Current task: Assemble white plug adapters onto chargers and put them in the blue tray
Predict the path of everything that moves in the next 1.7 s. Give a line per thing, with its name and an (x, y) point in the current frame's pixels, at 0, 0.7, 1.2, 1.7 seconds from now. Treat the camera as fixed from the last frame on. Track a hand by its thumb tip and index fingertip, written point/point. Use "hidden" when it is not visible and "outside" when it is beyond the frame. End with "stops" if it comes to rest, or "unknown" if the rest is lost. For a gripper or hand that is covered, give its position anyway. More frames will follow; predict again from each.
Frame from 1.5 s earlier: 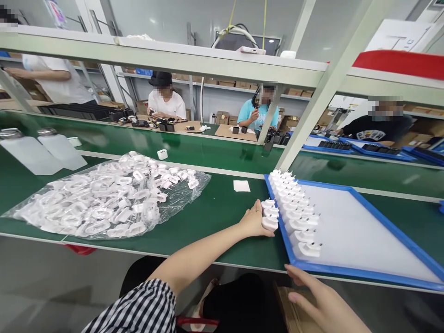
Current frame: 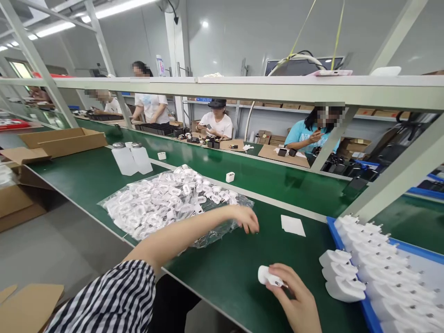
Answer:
white charger body: (230, 177) (266, 198) (264, 310) (259, 321)
left hand: (255, 225)/(256, 220) (258, 205)/(257, 199) (257, 287)/(256, 260) (256, 287)/(257, 262)
right hand: (267, 279)/(265, 273) (278, 275)/(274, 267) (267, 285)/(260, 275) (265, 284)/(259, 269)

